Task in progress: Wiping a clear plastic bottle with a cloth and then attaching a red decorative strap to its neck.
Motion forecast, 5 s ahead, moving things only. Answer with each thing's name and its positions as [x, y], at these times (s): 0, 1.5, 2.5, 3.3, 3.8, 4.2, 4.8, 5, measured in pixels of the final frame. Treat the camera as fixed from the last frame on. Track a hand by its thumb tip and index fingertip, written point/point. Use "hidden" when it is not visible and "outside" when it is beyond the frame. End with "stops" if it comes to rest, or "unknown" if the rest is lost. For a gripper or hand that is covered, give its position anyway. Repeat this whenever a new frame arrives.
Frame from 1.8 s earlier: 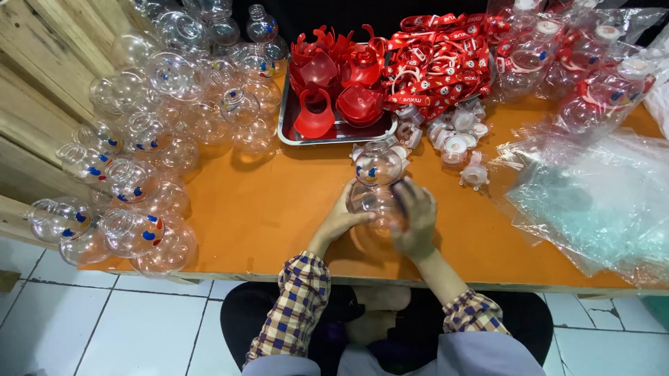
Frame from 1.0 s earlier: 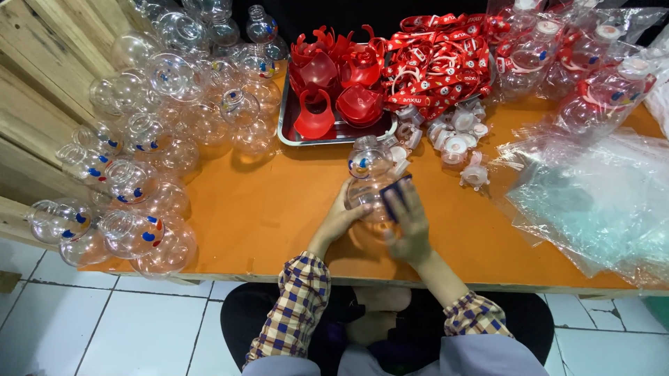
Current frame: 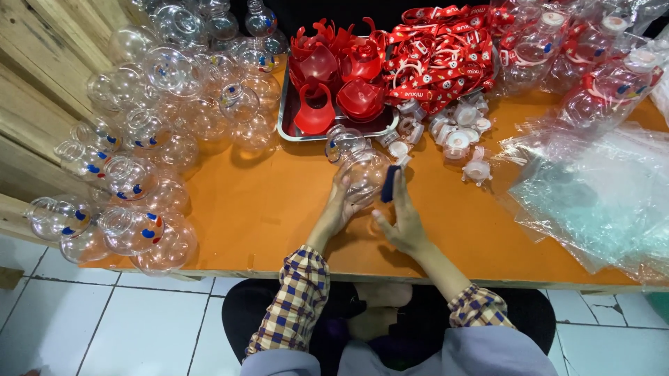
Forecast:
clear snowman-shaped plastic bottle: [359, 167] [378, 184] [381, 180] [382, 176] [375, 177] [372, 179] [366, 174] [365, 172]
dark blue cloth: [390, 184] [407, 187] [392, 193] [378, 198] [395, 190] [408, 185] [395, 186] [369, 197]
left hand: [345, 175]/[347, 162] [382, 230]/[364, 181] [382, 223]/[366, 171] [380, 220]/[364, 170] [385, 211]/[365, 173] [358, 191]/[370, 185] [353, 183]/[371, 187] [347, 182]/[369, 183]
right hand: [375, 213]/[393, 173] [410, 208]/[401, 175] [388, 208]/[381, 186] [367, 219]/[355, 201] [387, 209]/[385, 184] [396, 205]/[411, 174] [381, 206]/[399, 174] [355, 227]/[351, 203]

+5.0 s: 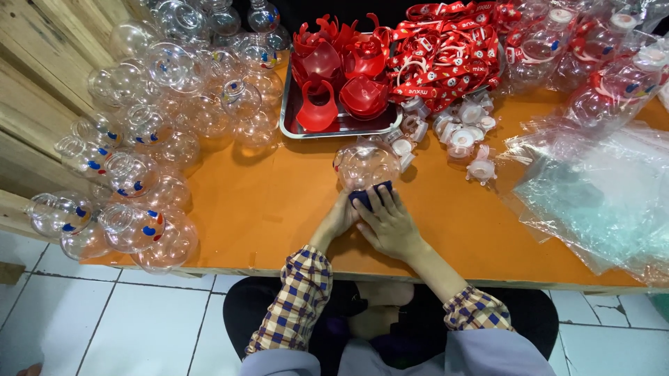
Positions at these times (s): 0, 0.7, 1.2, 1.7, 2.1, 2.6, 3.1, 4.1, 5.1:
dark blue cloth: [371, 195] [372, 194] [372, 194] [382, 194] [406, 176] [416, 182] [390, 193] [393, 184] [401, 182]
left hand: [349, 180]/[371, 181] [347, 179]/[371, 178] [333, 171]/[378, 174] [364, 191]/[371, 181] [364, 195]/[371, 186] [367, 214]/[357, 183] [370, 205]/[354, 182] [337, 173]/[370, 174] [342, 174]/[372, 177]
right hand: [357, 225]/[353, 201] [359, 223]/[354, 199] [363, 217]/[356, 199] [365, 227]/[365, 196] [415, 185]/[399, 195] [402, 208]/[415, 172] [376, 221]/[376, 189] [369, 216]/[387, 177] [378, 208]/[399, 173]

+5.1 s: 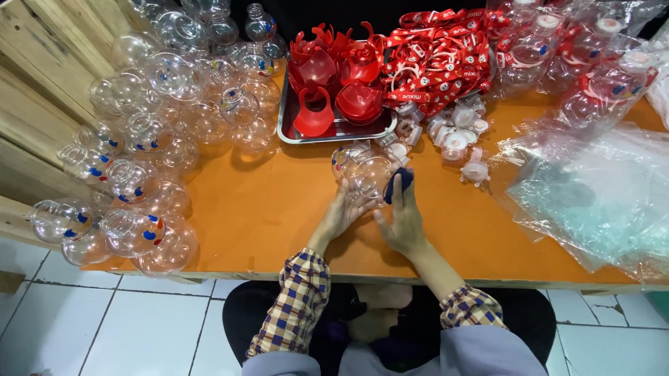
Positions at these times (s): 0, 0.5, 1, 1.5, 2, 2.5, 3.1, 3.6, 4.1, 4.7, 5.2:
clear snowman-shaped plastic bottle: [367, 172] [367, 172] [376, 179] [371, 181] [367, 175] [367, 180] [374, 186] [378, 191] [384, 191] [388, 182] [384, 189]
dark blue cloth: [397, 185] [390, 186] [394, 192] [391, 200] [428, 181] [376, 181] [396, 161] [383, 149] [378, 167] [388, 167] [407, 163]
left hand: [340, 177]/[369, 181] [344, 179]/[362, 175] [360, 192]/[363, 186] [370, 203]/[363, 187] [373, 207]/[347, 174] [375, 215]/[351, 172] [388, 225]/[355, 179] [390, 224]/[364, 182] [395, 229]/[363, 190] [390, 220]/[365, 186] [394, 226]/[364, 180]
right hand: [375, 211]/[395, 176] [370, 209]/[381, 180] [378, 212]/[372, 189] [379, 216]/[380, 191] [442, 183]/[445, 173] [373, 198]/[369, 174] [390, 169]/[393, 141] [377, 166]/[368, 143] [362, 188]/[355, 174] [368, 194]/[358, 174] [412, 176]/[414, 151]

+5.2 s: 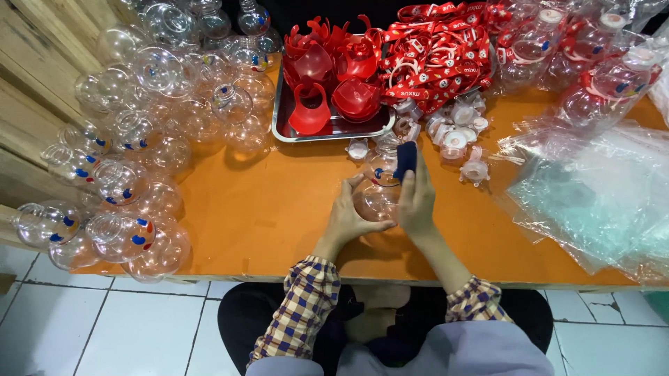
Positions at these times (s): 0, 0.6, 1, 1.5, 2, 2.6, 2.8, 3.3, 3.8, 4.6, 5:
clear snowman-shaped plastic bottle: [382, 188] [383, 191] [385, 191] [381, 192] [385, 190] [391, 193] [397, 199] [393, 195] [394, 195] [387, 183] [389, 189]
dark blue cloth: [406, 161] [400, 195] [417, 169] [394, 185] [410, 165] [419, 163] [389, 167] [398, 185] [403, 163] [393, 186] [404, 164]
left hand: [393, 226]/[362, 178] [394, 228]/[364, 183] [394, 231]/[363, 183] [393, 228]/[367, 184] [394, 233]/[370, 179] [392, 237]/[373, 182] [395, 241]/[381, 191] [386, 240]/[378, 189] [380, 240]/[374, 193] [394, 223]/[373, 176] [392, 236]/[378, 176]
right hand: [410, 175]/[413, 149] [401, 202]/[391, 190] [420, 178]/[419, 164] [386, 192]/[404, 162] [412, 168]/[407, 157] [434, 138]/[399, 137] [383, 147]/[375, 156] [394, 190]/[402, 159] [371, 168]/[390, 157] [366, 192]/[400, 156] [415, 153]/[412, 136]

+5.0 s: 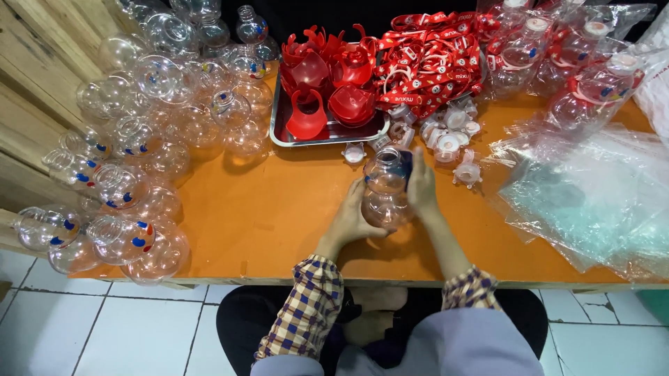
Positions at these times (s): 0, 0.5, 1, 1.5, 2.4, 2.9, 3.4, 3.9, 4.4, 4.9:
dark blue cloth: [398, 165] [389, 185] [388, 163] [399, 193] [410, 176] [392, 165] [413, 190] [389, 165] [401, 194] [399, 172]
right hand: [408, 154]/[406, 138] [368, 195]/[397, 163] [389, 140]/[384, 149] [379, 202]/[411, 171] [376, 174]/[408, 154] [411, 145]/[372, 151] [406, 196]/[411, 171] [395, 145]/[369, 160] [375, 200]/[410, 167] [367, 190]/[369, 170]

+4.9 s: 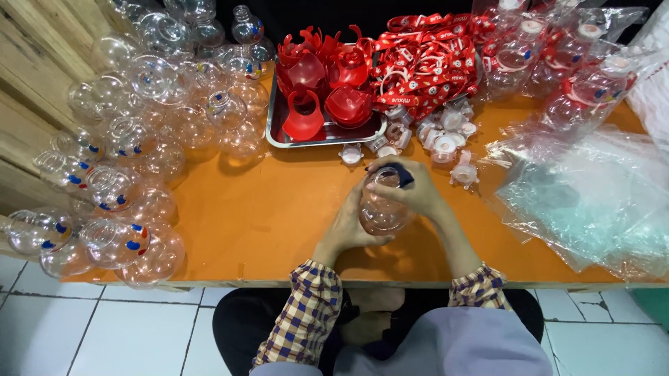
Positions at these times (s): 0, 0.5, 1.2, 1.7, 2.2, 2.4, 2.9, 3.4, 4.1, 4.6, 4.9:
dark blue cloth: [398, 173] [397, 187] [392, 168] [404, 188] [390, 174] [392, 172] [400, 192] [390, 176] [406, 196] [392, 184] [393, 185]
left hand: [391, 243]/[370, 174] [403, 226]/[359, 172] [395, 239]/[361, 172] [392, 242]/[359, 174] [392, 247]/[360, 176] [389, 242]/[351, 170] [387, 240]/[358, 181] [372, 232]/[361, 184] [388, 231]/[366, 189] [382, 236]/[367, 197] [385, 236]/[371, 195]
right hand: [365, 191]/[368, 171] [374, 185]/[390, 163] [408, 152]/[372, 151] [415, 189]/[402, 167] [399, 149]/[365, 163] [397, 159]/[371, 159] [408, 192]/[397, 169] [393, 160]/[369, 166] [419, 189]/[395, 178] [392, 169]/[365, 178] [401, 171]/[373, 178]

